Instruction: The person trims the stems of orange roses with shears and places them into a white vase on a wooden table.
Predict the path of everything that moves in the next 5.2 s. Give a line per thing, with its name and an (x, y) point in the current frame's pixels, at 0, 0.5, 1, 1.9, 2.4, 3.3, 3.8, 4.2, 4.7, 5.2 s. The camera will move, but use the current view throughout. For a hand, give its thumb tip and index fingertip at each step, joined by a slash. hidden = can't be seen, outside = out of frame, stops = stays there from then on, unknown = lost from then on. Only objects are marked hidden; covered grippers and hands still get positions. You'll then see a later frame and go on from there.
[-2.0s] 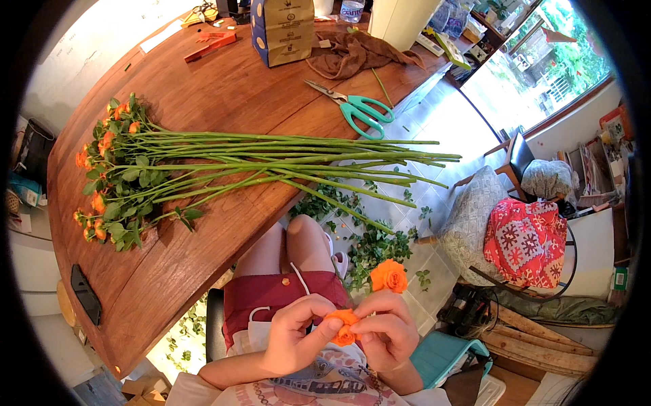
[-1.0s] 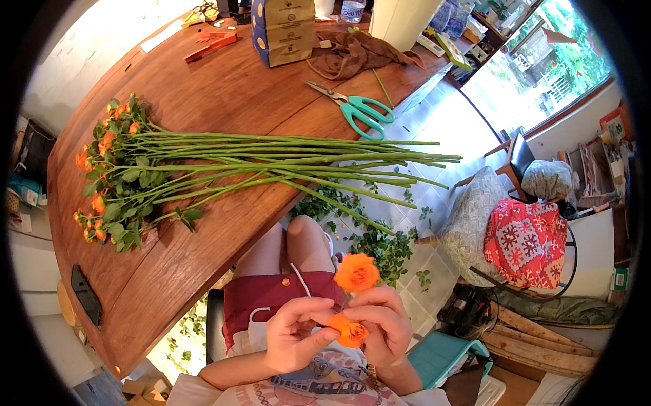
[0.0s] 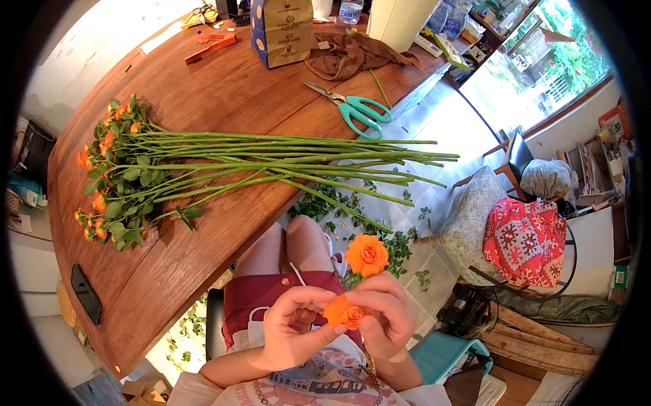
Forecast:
orange rose stem with two blooms: (352, 289) (353, 291) (353, 290) (357, 300) (359, 315) (225, 289) (207, 278) (263, 251) (277, 241) (285, 231)
teal-handled shears: (349, 106) (349, 106) (349, 106) (349, 106) (349, 106) (343, 106) (495, 322) (451, 302) stops
left hand: (341, 332)/(330, 297) (345, 342)/(331, 298) (343, 331)/(330, 296) (332, 341)/(327, 301) (321, 314)/(324, 287) (285, 290)/(294, 288) (106, 266)/(115, 252) (129, 222)/(146, 214) (175, 199)/(195, 206) (149, 192)/(164, 184)
right hand: (358, 315)/(352, 294) (352, 324)/(353, 298) (350, 326)/(352, 300) (391, 310)/(399, 281) (343, 297)/(342, 286) (362, 122)/(361, 102) (484, 339)/(472, 294) (439, 317)/(440, 284) (453, 306)/(439, 285) (444, 316)/(437, 290)

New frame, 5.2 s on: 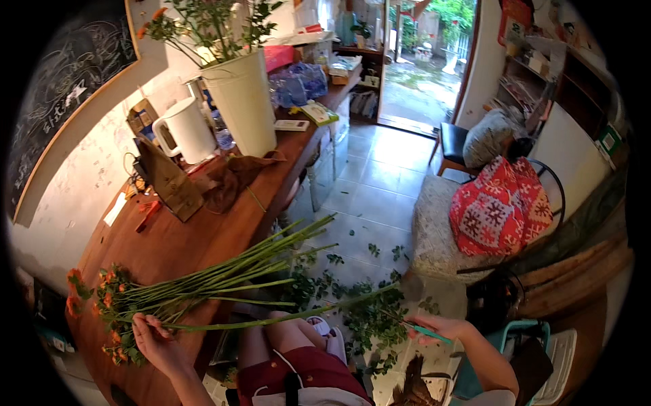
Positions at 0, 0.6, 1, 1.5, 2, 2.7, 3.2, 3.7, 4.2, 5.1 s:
orange rose stem with two blooms: (219, 327) (210, 332) (141, 330) (100, 214) (475, 116) outside outside (245, 23) (223, 27) (223, 27)
teal-handled shears: (419, 329) (431, 325) (290, 227) (217, 242) stops
tall white vase: (243, 104) (243, 104) (243, 104) (243, 104) (243, 104) (232, 110) (232, 109) (227, 109) (218, 111) (218, 111)
left hand: (135, 320)/(141, 315) (150, 320)/(159, 319) (161, 330)/(170, 325) (169, 260)/(177, 254) (258, 103)/(254, 87) (207, 76)/(199, 85) (209, 69)/(202, 86) (205, 75)/(198, 82) (94, 147)/(96, 141) (143, 317)/(141, 300)
right hand: (416, 341)/(402, 322) (427, 336)/(426, 323) (300, 245)/(292, 216) (219, 256)/(212, 252) (474, 143)/(464, 149) outside outside (250, 39)/(257, 42) (192, 269)/(192, 263) (287, 271)/(288, 270)

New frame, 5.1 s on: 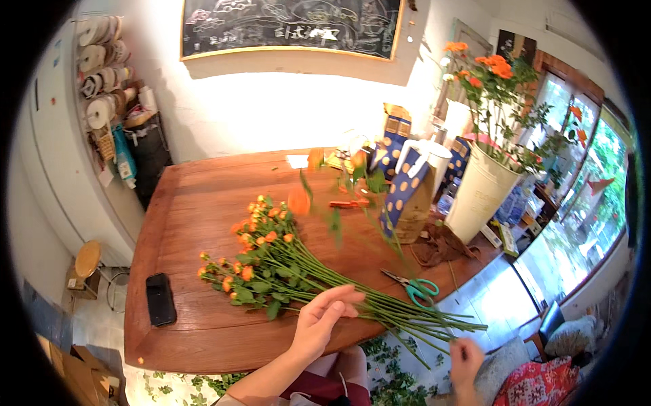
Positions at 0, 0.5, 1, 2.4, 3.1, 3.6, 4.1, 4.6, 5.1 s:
orange rose stem with three blooms: (392, 244) (384, 350) (364, 352) (383, 359) (390, 361) (413, 357) (412, 359) (405, 364) (390, 363)
left hand: (340, 304)/(348, 288) (394, 374)/(399, 364) (384, 371)/(384, 369) (398, 376)/(400, 365) (408, 380)/(411, 370) (425, 376)/(422, 371) (420, 379)/(422, 370) (420, 382)/(422, 377) (376, 395)/(377, 386)
right hand: (450, 344)/(450, 344) (386, 397)/(387, 396) (394, 382)/(399, 374) (417, 382)/(431, 377) (422, 379)/(437, 372) (426, 375)/(441, 373) (423, 373)/(439, 375) (429, 388)/(443, 388) (390, 393)/(403, 378)

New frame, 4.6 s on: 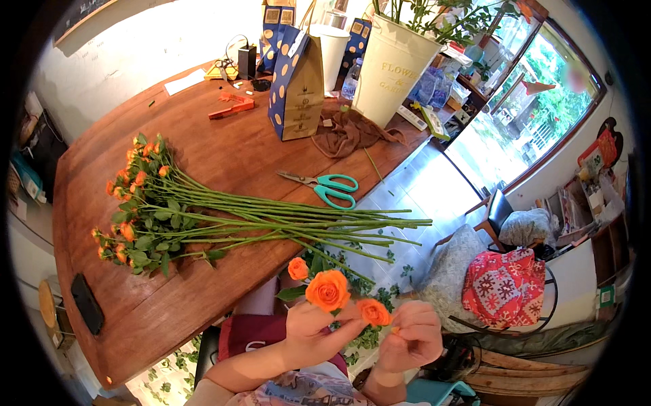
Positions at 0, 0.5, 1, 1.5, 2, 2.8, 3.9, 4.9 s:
orange rose stem with three blooms: (334, 298) (312, 303) (314, 306) (312, 307) (310, 300) (368, 328) (319, 285) (301, 322)
left hand: (362, 320)/(362, 314) (312, 345)/(309, 334) (315, 343)/(313, 339) (315, 340)/(314, 338) (320, 334)/(320, 331) (377, 362)/(386, 352) (295, 294)/(290, 290) (310, 329)/(312, 309)
right hand: (378, 326)/(396, 325) (323, 347)/(333, 326) (327, 349)/(330, 338) (325, 346)/(330, 332) (332, 345)/(337, 340) (259, 316)/(258, 310) (318, 326)/(317, 325) (305, 336)/(300, 326)

